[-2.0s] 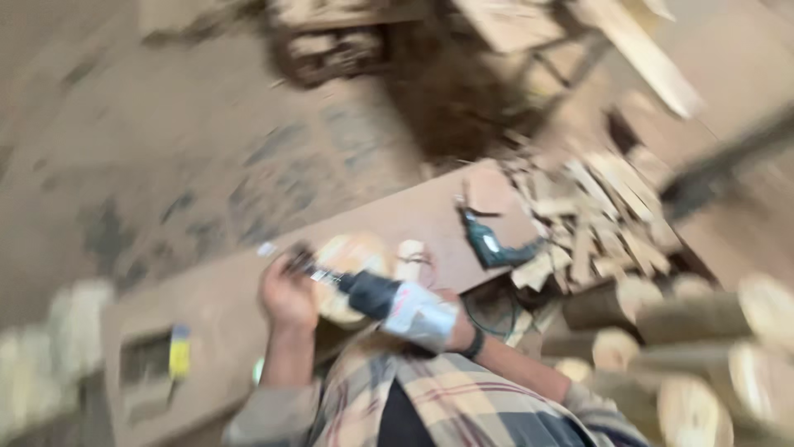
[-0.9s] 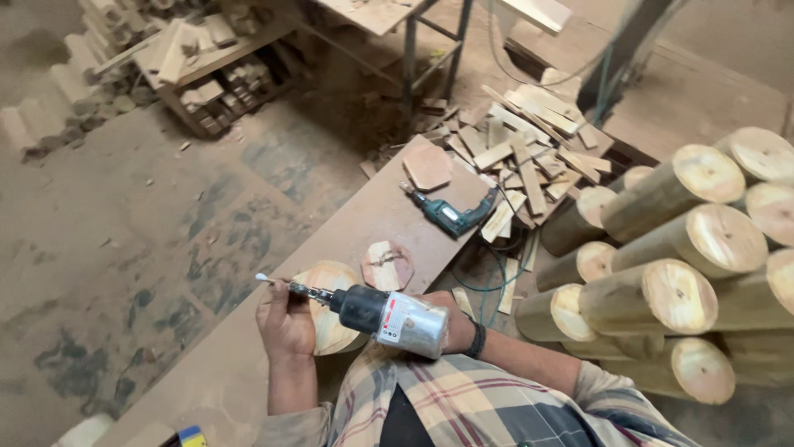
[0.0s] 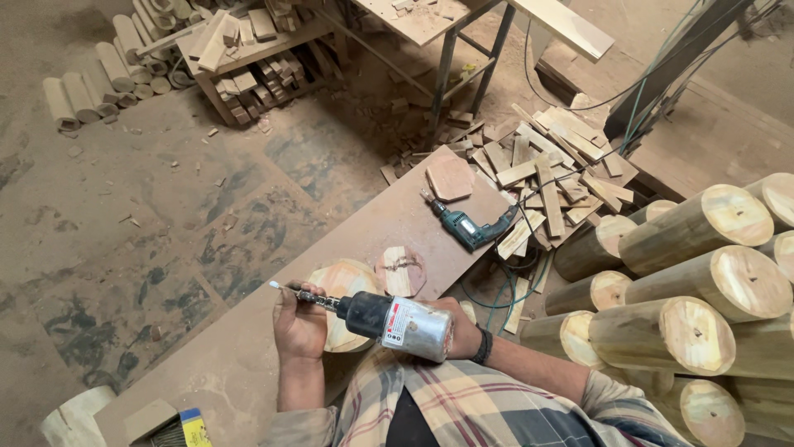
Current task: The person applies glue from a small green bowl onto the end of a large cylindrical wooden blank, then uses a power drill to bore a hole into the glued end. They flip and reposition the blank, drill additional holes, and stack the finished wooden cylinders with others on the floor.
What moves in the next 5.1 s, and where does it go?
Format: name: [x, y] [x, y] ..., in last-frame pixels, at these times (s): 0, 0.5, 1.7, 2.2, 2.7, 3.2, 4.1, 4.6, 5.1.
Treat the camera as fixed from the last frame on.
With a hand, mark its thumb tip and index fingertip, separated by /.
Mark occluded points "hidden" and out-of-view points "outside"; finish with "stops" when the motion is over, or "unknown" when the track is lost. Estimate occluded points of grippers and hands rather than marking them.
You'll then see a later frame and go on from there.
silver and red impact wrench: [397, 323] [401, 317] [492, 274] [442, 282] [401, 276] [362, 272] [364, 269] [369, 266] [378, 266]
metal bolt: [282, 287] [286, 281] [366, 285] [349, 308] [338, 309] hidden hidden hidden [336, 311]
left hand: [284, 290]/[299, 286] [289, 284]/[300, 284] [392, 282]/[396, 277] [383, 300]/[388, 298] [372, 303]/[383, 310] [368, 300]/[344, 254] [359, 291]/[340, 262] [365, 292]/[345, 263] [374, 286]/[343, 258]
right hand: [412, 349]/[403, 316] [414, 344]/[406, 311] [520, 288]/[508, 261] [465, 303]/[449, 279] [420, 298]/[409, 276] [389, 278]/[381, 265] [396, 275]/[390, 263] [402, 269]/[397, 258] [417, 274]/[398, 266]

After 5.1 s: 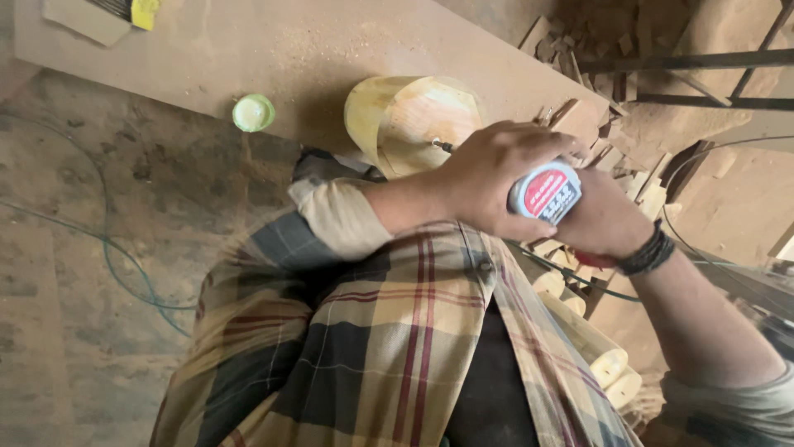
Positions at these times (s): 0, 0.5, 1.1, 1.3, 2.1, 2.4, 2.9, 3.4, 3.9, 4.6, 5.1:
silver and red impact wrench: [546, 194] [502, 188] [489, 181] [487, 184] [491, 198] [488, 196] [490, 200] [494, 211] [496, 220] [509, 268] [506, 269]
left hand: [549, 229]/[566, 167] [569, 240]/[573, 191] [550, 203]/[563, 186] [553, 183]/[565, 173] [554, 182]/[560, 173] [555, 181]/[562, 174] [542, 173]/[558, 172] [548, 191]/[564, 186] [548, 206]/[568, 198] [574, 211]/[568, 217] [554, 253]/[565, 250]
right hand: [536, 225]/[533, 195] [543, 275]/[536, 231] [525, 248]/[520, 200] [534, 256]/[527, 205] [552, 263]/[535, 235] [548, 258]/[533, 237] [549, 267]/[539, 250] [559, 272]/[545, 256] [563, 286]/[551, 267] [578, 311]/[572, 299] [567, 303]/[556, 291]

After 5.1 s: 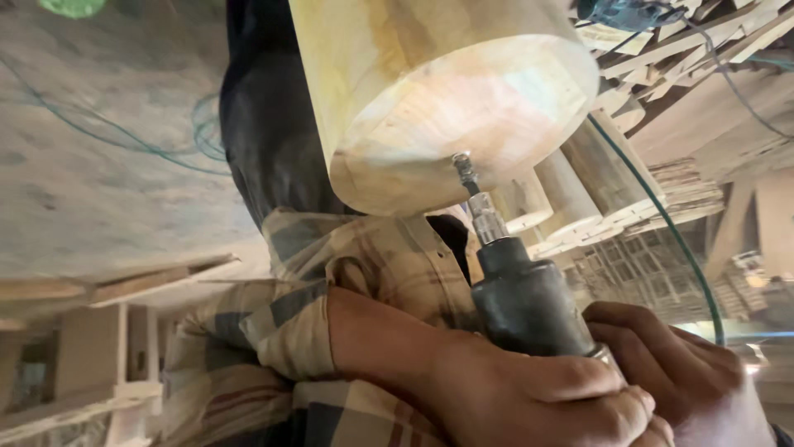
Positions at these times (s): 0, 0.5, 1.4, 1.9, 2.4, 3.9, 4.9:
silver and red impact wrench: [536, 313] [530, 316] [522, 329] [530, 329] [535, 313] [639, 271] [629, 216]
left hand: [612, 406]/[634, 405] [611, 430]/[631, 419] [607, 423]/[625, 413] [586, 432]/[606, 422] [600, 430]/[611, 418] [636, 362]/[701, 292] [591, 355]/[675, 246]
right hand: [607, 363]/[600, 329] [597, 340]/[588, 322] [587, 368]/[577, 333] [599, 366]/[590, 329] [604, 366]/[592, 331] [548, 317]/[780, 360] [564, 252]/[580, 211]

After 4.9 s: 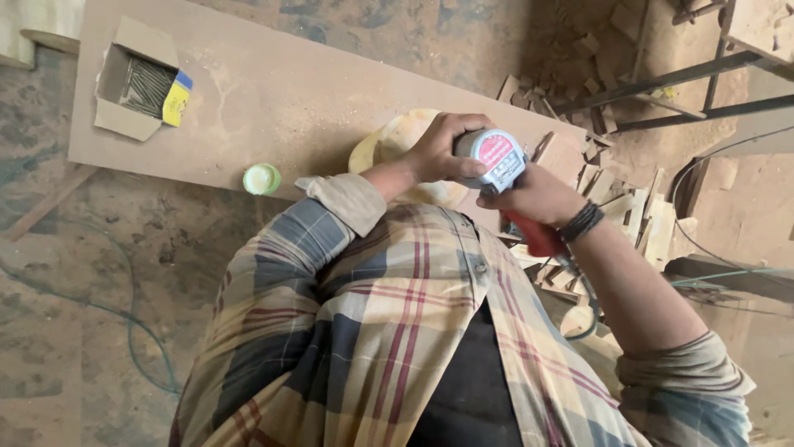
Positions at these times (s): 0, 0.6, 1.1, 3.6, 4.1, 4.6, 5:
silver and red impact wrench: [495, 164] [507, 144] [542, 168] [493, 169] stops
large wooden cylinder: [395, 139] [395, 139] [395, 139] hidden [421, 168] [434, 159] [473, 188]
metal bolt: hidden hidden hidden hidden hidden [448, 123] [487, 192]
left hand: [485, 172]/[497, 138] [494, 147]/[505, 124] [535, 189]/[549, 138] unknown
right hand: [484, 201]/[483, 183] [492, 184]/[493, 168] [525, 213]/[520, 186] unknown

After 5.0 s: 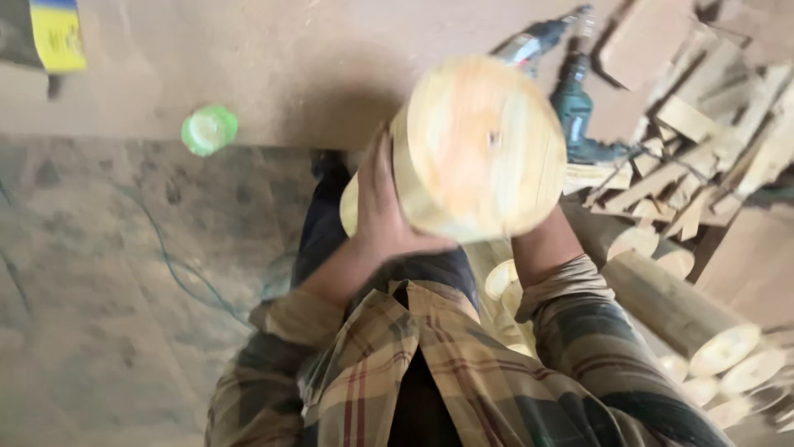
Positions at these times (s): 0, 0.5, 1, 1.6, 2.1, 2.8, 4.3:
large wooden cylinder: [462, 151] [499, 410] outside outside outside outside [654, 438]
metal bolt: [493, 138] outside outside outside outside outside [673, 444]
left hand: [456, 238]/[385, 144] [426, 356]/[418, 394] [388, 432]/[443, 440] outside outside outside outside
right hand: [517, 73]/[471, 66] outside outside outside outside outside outside

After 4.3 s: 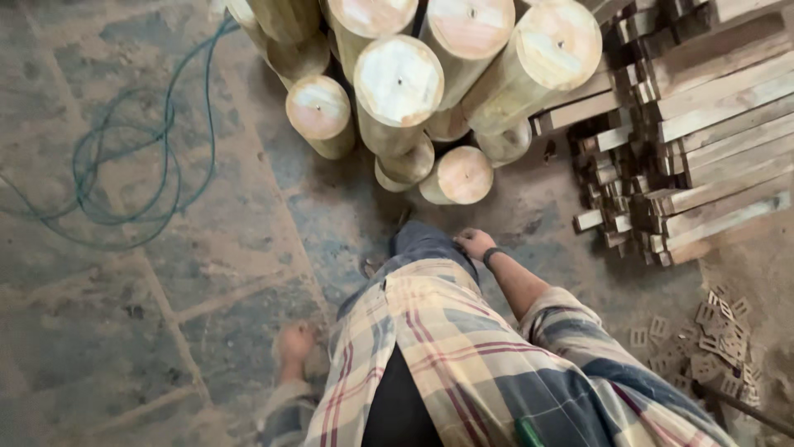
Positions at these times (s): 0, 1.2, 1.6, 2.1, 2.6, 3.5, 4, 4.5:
left hand: [320, 316]/[311, 313] [107, 288]/[117, 299] outside outside outside outside outside outside
right hand: [445, 233]/[451, 239] outside/[8, 134] outside outside outside outside unknown

